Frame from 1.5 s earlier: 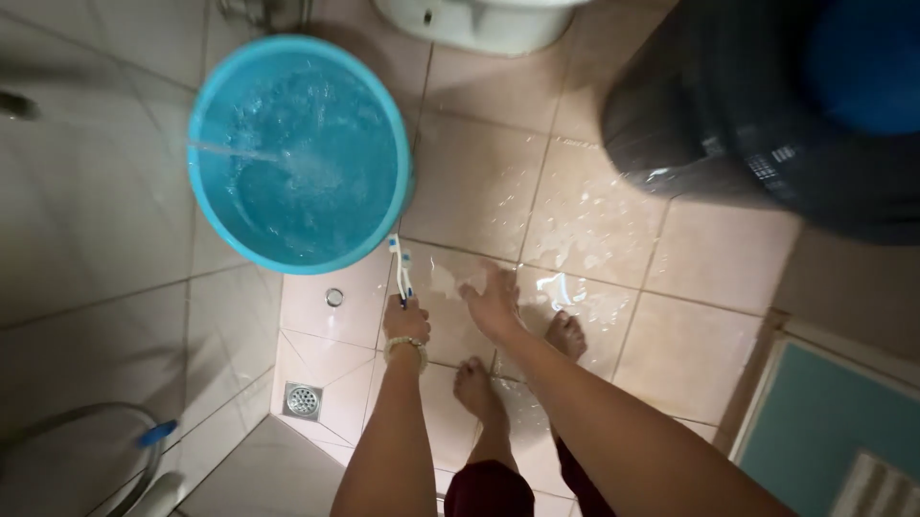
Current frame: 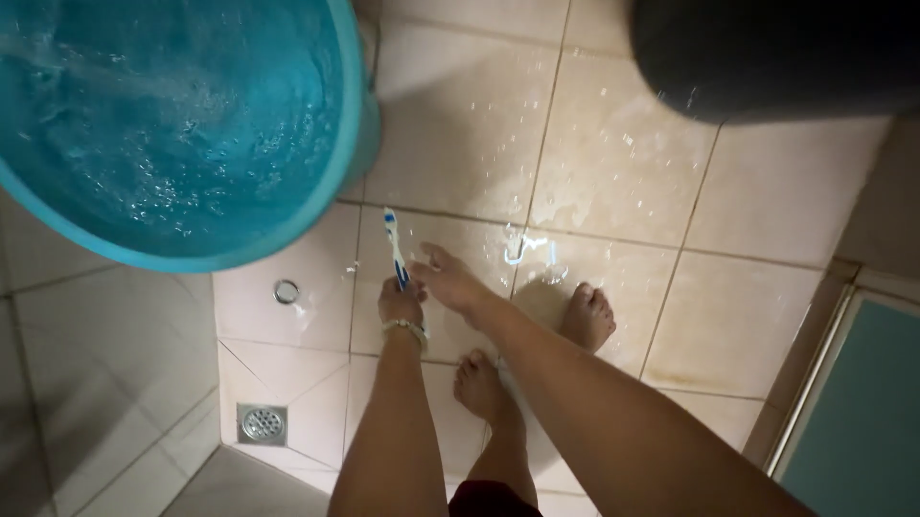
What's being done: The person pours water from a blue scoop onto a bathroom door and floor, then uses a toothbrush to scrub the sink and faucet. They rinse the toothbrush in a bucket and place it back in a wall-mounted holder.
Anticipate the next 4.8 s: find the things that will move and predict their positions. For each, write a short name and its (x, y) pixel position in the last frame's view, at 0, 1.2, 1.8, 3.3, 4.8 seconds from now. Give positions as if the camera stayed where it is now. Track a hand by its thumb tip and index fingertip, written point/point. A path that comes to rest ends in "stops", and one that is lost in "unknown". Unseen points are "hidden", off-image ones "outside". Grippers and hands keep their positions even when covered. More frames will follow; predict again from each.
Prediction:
white and blue toothbrush: (395, 250) (448, 109) hidden hidden hidden
white and blue toothbrush: (400, 261) (441, 127) hidden hidden hidden
left hand: (410, 283)/(411, 277) (469, 197)/(470, 186) unknown
right hand: (410, 264)/(424, 249) (466, 152)/(464, 143) unknown

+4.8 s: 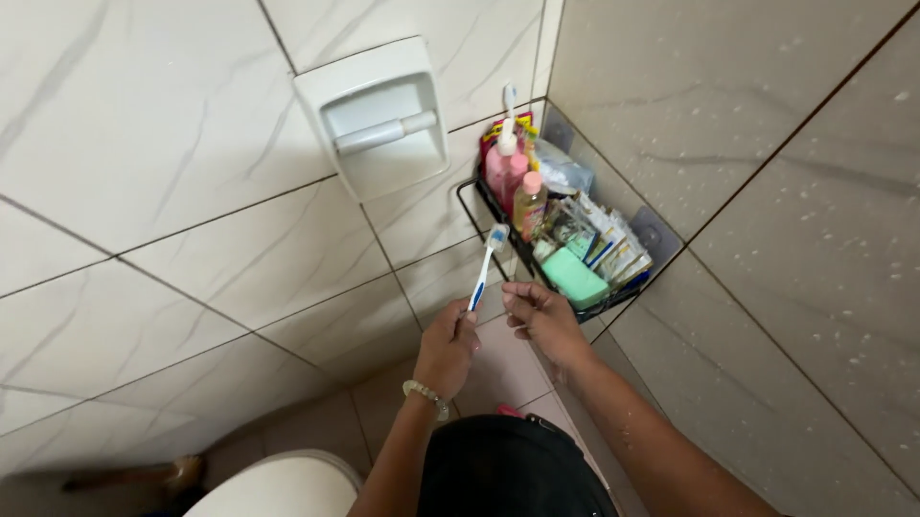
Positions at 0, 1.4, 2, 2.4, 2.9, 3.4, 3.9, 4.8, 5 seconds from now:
white and blue toothbrush: (509, 109) (509, 109) (509, 109) (509, 109) (510, 96) (537, 23) (574, 179) (545, 192) (545, 193)
white and blue toothbrush: (483, 273) (515, 274) (489, 116) hidden hidden hidden (471, 130) stops
left hand: (471, 318)/(480, 314) (508, 194)/(499, 175) (478, 85)/(471, 73) (473, 104)/(473, 99) (509, 108)/(507, 106) (540, 50)/(540, 22) (568, 190)/(556, 177) (555, 205)/(542, 202) (560, 186)/(546, 184)
right hand: (507, 300)/(503, 292) (513, 263)/(514, 245) (546, 241)/(555, 209) (544, 240)/(543, 213) (555, 235)/(553, 217) (566, 218)/(568, 195) (558, 219)/(545, 231) (585, 226)/(581, 217) (598, 228)/(591, 217)

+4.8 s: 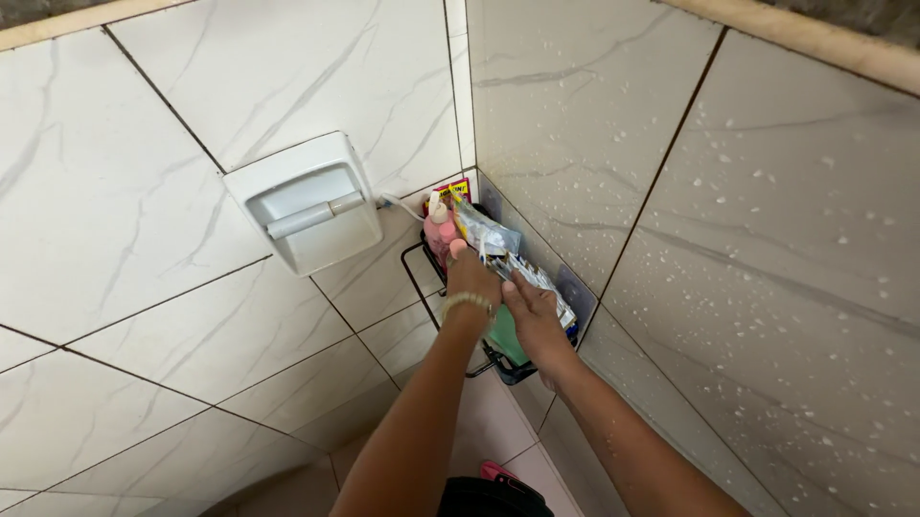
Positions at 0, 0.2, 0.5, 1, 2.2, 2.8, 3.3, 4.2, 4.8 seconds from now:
left hand: (491, 263)/(480, 260) (497, 244)/(486, 243) (499, 249)/(488, 248) (484, 284)/(483, 279) unknown
right hand: (508, 284)/(512, 273) (517, 286)/(518, 274) (526, 288)/(522, 282) (522, 294)/(516, 283) unknown

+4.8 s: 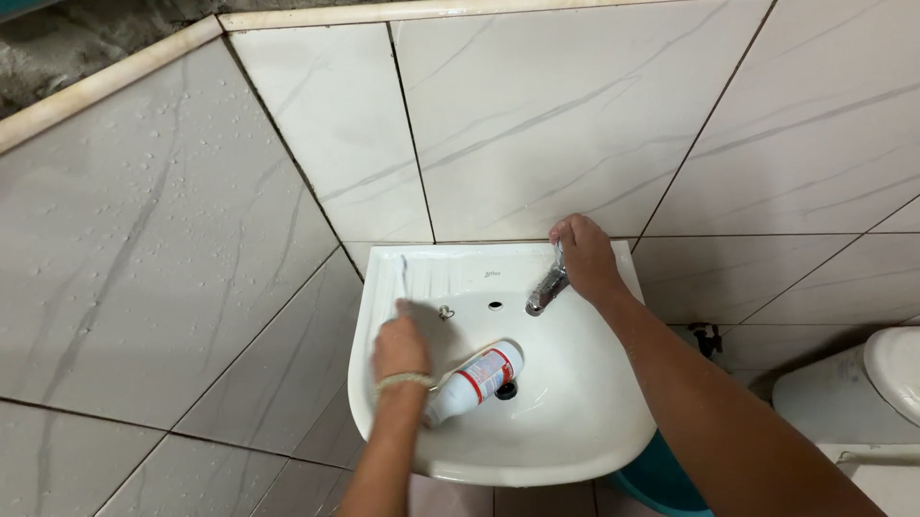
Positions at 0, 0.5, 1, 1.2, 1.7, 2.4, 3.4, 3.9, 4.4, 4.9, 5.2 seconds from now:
white and blue toothbrush: (402, 286) (471, 279) (536, 280) (451, 275) (430, 283) (419, 280) (406, 299) (391, 306) (465, 276) (443, 260) (523, 258)
left hand: (424, 327)/(415, 308) (473, 337)/(467, 303) (520, 330)/(517, 302) (454, 323)/(449, 294) (434, 320)/(426, 305) (430, 316)/(422, 306) (417, 347)/(404, 314) (411, 352)/(395, 322) (476, 331)/(464, 290) (450, 304)/(446, 286) (506, 309)/(497, 273)
right hand: (563, 223)/(557, 240) (561, 226)/(555, 243) (559, 219)/(554, 236) (560, 218)/(555, 236) (571, 216)/(564, 233) (570, 212)/(565, 231) (576, 216)/(569, 233) (579, 212)/(572, 230) (577, 208)/(571, 225) (567, 201)/(561, 218) (564, 198)/(557, 216)

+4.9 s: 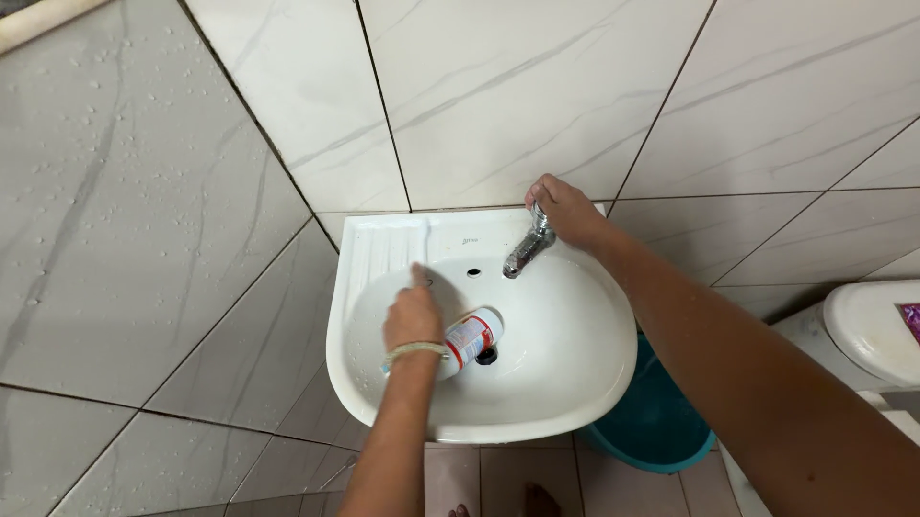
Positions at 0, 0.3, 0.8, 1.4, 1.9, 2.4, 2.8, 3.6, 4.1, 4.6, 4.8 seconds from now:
white and blue toothbrush: (423, 250) (501, 244) (456, 245) (524, 245) (507, 262) (419, 266) (379, 258) (361, 294) (368, 293) (333, 265) (385, 251)
left hand: (431, 292)/(426, 277) (486, 295)/(476, 260) (447, 285)/(436, 257) (509, 291)/(502, 270) (490, 319)/(485, 276) (420, 318)/(407, 285) (380, 298)/(366, 277) (354, 335)/(344, 312) (352, 335)/(345, 305) (333, 310)/(335, 275) (379, 298)/(378, 273)
right hand: (539, 187)/(535, 204) (536, 183)/(531, 202) (537, 185)/(533, 205) (541, 188)/(537, 207) (545, 186)/(540, 205) (546, 183)/(542, 201) (547, 182)/(542, 200) (543, 182)/(539, 199) (553, 187)/(549, 205) stops

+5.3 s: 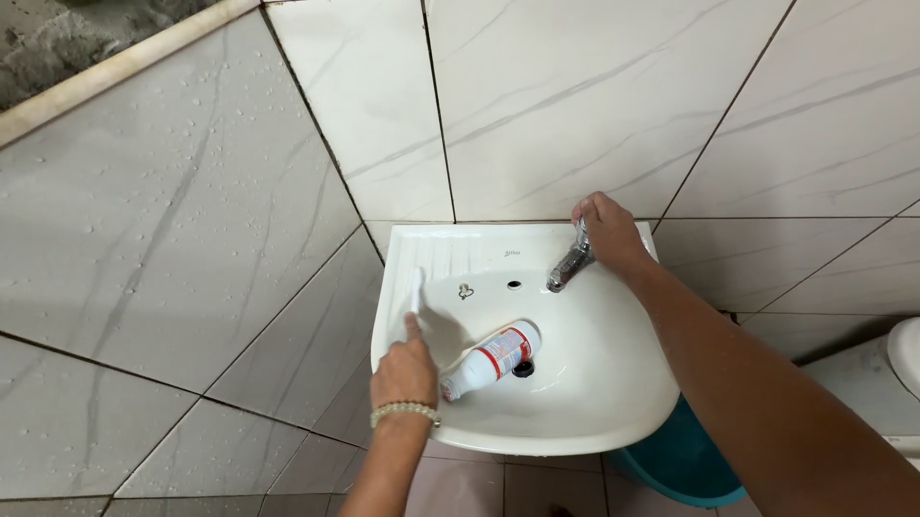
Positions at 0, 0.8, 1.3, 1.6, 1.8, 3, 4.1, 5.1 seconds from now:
white and blue toothbrush: (415, 297) (451, 280) (549, 276) (545, 266) (497, 261) (441, 260) (398, 264) hidden
left hand: (411, 343)/(400, 306) (460, 327)/(443, 292) (517, 319)/(526, 276) (517, 305)/(530, 269) (476, 291)/(491, 266) (412, 293)/(434, 260) (400, 302)/(398, 279) (542, 319)/(535, 273)
right hand: (586, 200)/(579, 220) (584, 206)/(577, 222) (580, 215)/(573, 232) (577, 217)/(571, 234) (578, 218)/(571, 234) (551, 220)/(543, 235) (548, 206)/(540, 223) (522, 200)/(516, 215)

